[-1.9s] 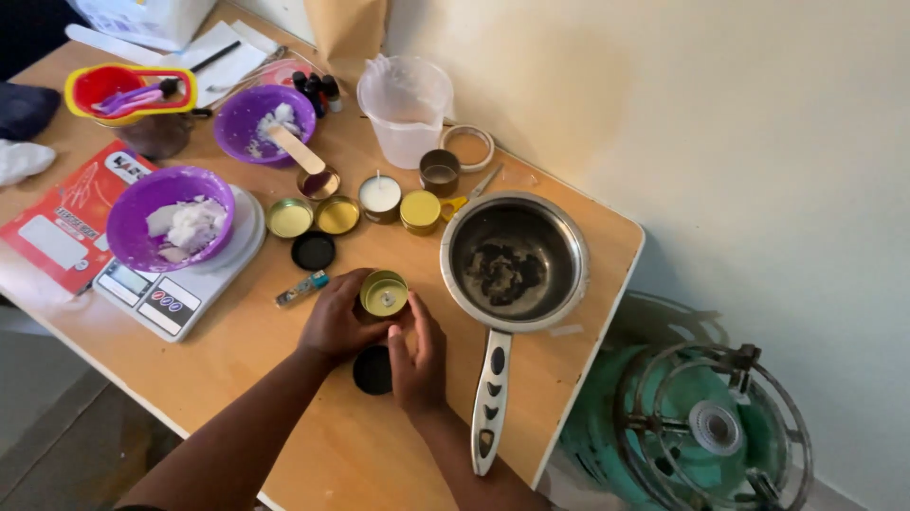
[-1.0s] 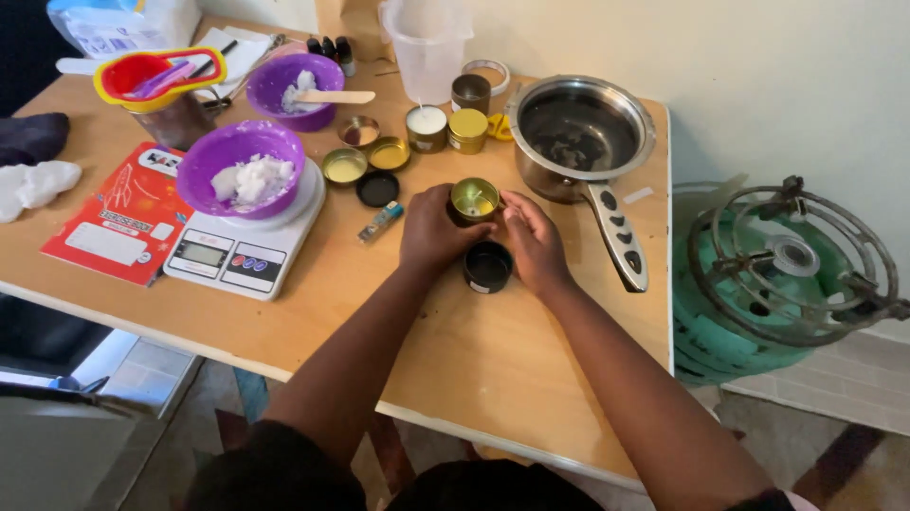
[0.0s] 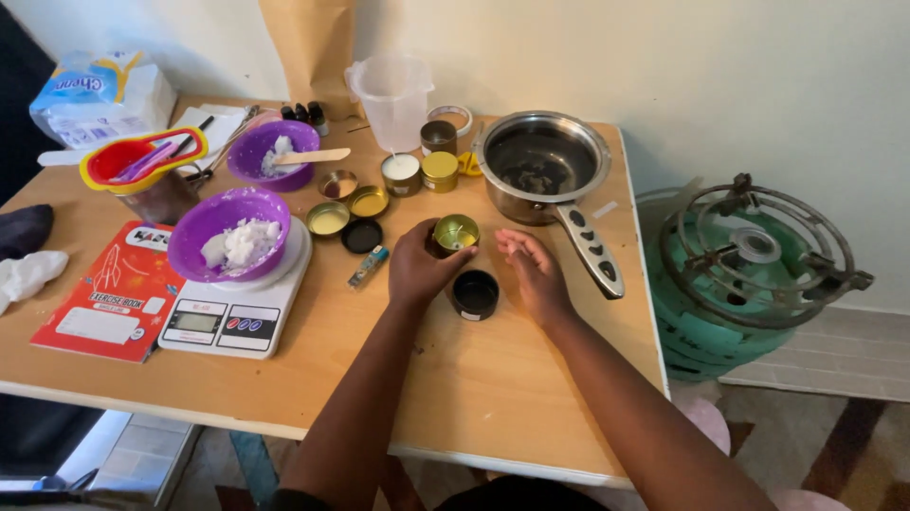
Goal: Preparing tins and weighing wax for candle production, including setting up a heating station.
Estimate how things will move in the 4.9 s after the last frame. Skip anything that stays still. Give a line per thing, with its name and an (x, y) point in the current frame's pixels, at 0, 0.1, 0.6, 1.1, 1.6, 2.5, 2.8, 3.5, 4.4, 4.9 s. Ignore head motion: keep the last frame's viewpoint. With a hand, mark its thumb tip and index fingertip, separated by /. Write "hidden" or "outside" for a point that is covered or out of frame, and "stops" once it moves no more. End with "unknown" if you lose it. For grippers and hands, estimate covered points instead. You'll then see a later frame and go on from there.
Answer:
open gold candle tin with wick: (455, 236) (458, 236) (471, 247) (523, 280) (526, 286) (526, 286) (523, 284) (464, 250) (430, 243) (430, 243)
black candle tin: (473, 294) (473, 294) (481, 299) (564, 277) (571, 272) (567, 269) (564, 268) (515, 272) (472, 237) (472, 237)
left hand: (481, 250)/(443, 224) (481, 252)/(444, 223) (491, 265)/(457, 234) (534, 308)/(519, 257) (505, 272)/(492, 249) (383, 236)/(379, 223) (531, 306)/(517, 247) (475, 265)/(460, 220) (250, 292)/(274, 281) (169, 283)/(183, 280)
right hand: (511, 248)/(503, 228) (518, 255)/(509, 239) (477, 328)/(509, 259) (549, 292)/(583, 261) (562, 289)/(586, 251) (562, 288)/(590, 253) (568, 285)/(588, 250) (514, 297)/(516, 284) (510, 269)/(514, 236) (364, 326)/(356, 297)

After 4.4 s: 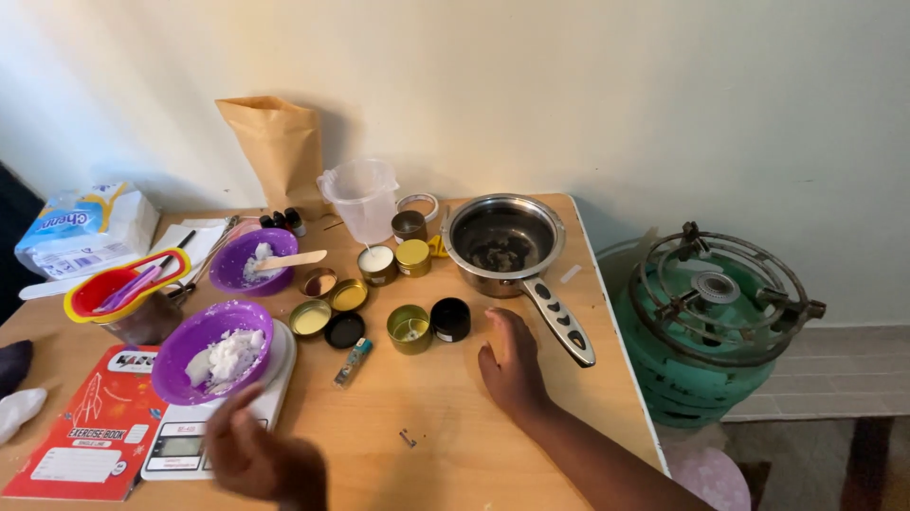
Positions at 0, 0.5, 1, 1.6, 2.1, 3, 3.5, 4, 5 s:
white digital kitchen scale: (213, 414) (213, 414) (233, 409) (260, 458) outside (490, 455) (497, 445) stops
purple bowl full of white wax: (213, 352) (213, 352) (221, 346) (243, 389) (289, 442) (490, 380) (496, 374) stops
left hand: (233, 412)/(257, 397) (152, 405)/(167, 399) (178, 401)/(194, 388) (191, 446)/(214, 435) outside/(242, 490) (427, 452)/(427, 418) (435, 433)/(425, 405) (342, 399)/(348, 389) (397, 429)/(406, 408)
right hand: (489, 345)/(488, 313) (353, 422)/(342, 392) (298, 421)/(308, 372) (304, 468)/(304, 421) outside/(361, 460) (539, 462)/(541, 411) (548, 441)/(546, 401) (562, 440)/(562, 401) (570, 439)/(567, 413)

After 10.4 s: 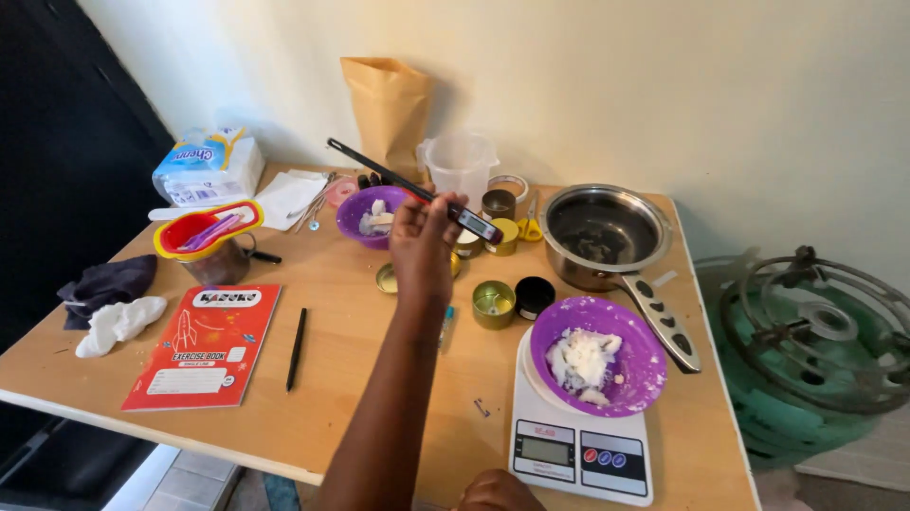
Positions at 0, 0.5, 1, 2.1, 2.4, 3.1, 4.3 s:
black digital probe thermometer: (419, 193) (592, 325) (549, 314) (556, 311) (554, 309) (472, 383) (477, 434)
left hand: (440, 204)/(431, 192) (641, 356)/(621, 327) (540, 308)/(538, 293) (547, 311)/(545, 297) (548, 310)/(544, 294) (460, 379)/(454, 357) (444, 358)/(436, 366)

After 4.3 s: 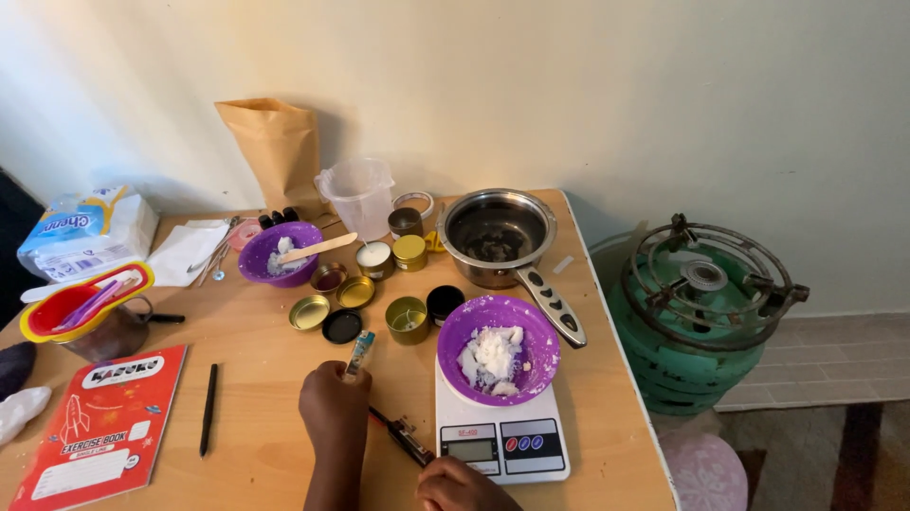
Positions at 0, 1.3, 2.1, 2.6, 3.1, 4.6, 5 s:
black digital probe thermometer: (405, 441) (366, 391) stops
blue lighter: (358, 353) (835, 318) hidden hidden hidden (725, 256) (763, 269)
left hand: (360, 375)/(354, 385) (840, 303)/(839, 331) (681, 223)/(699, 256) (678, 231)/(698, 262) (684, 231)/(702, 261) (692, 252)/(695, 272) (684, 255)/(692, 277)
right hand: (427, 501)/(420, 500) (842, 339)/(828, 316) (691, 315)/(710, 351) (718, 307)/(738, 321) (704, 306)/(734, 314) (718, 259)/(722, 266) (716, 265)/(731, 298)

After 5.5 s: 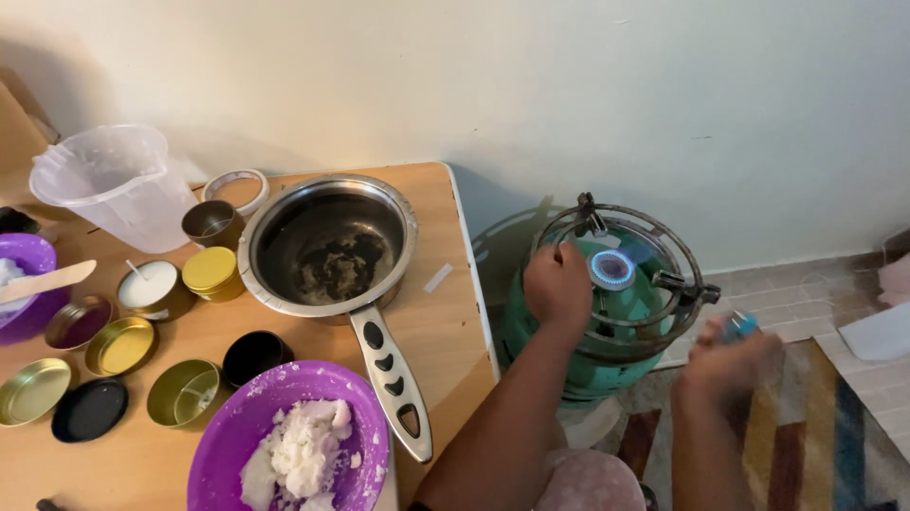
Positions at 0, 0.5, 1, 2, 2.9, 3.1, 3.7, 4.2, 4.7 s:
blue lighter: (737, 328) (675, 342) (446, 399) hidden hidden hidden hidden hidden hidden
left hand: (561, 249)/(566, 278) (683, 338)/(649, 363) (594, 432)/(488, 369) (660, 491)/outside (652, 484)/outside (652, 482)/outside (613, 446)/(587, 406) (636, 471)/(632, 488) outside
right hand: (776, 335)/(731, 321) (649, 348)/(637, 334) (555, 368)/(544, 356) (593, 331)/(620, 307) (593, 327)/(613, 324) (591, 324)/(634, 317) (587, 334)/(613, 322) (576, 336)/(613, 329) (442, 331)/(429, 354)

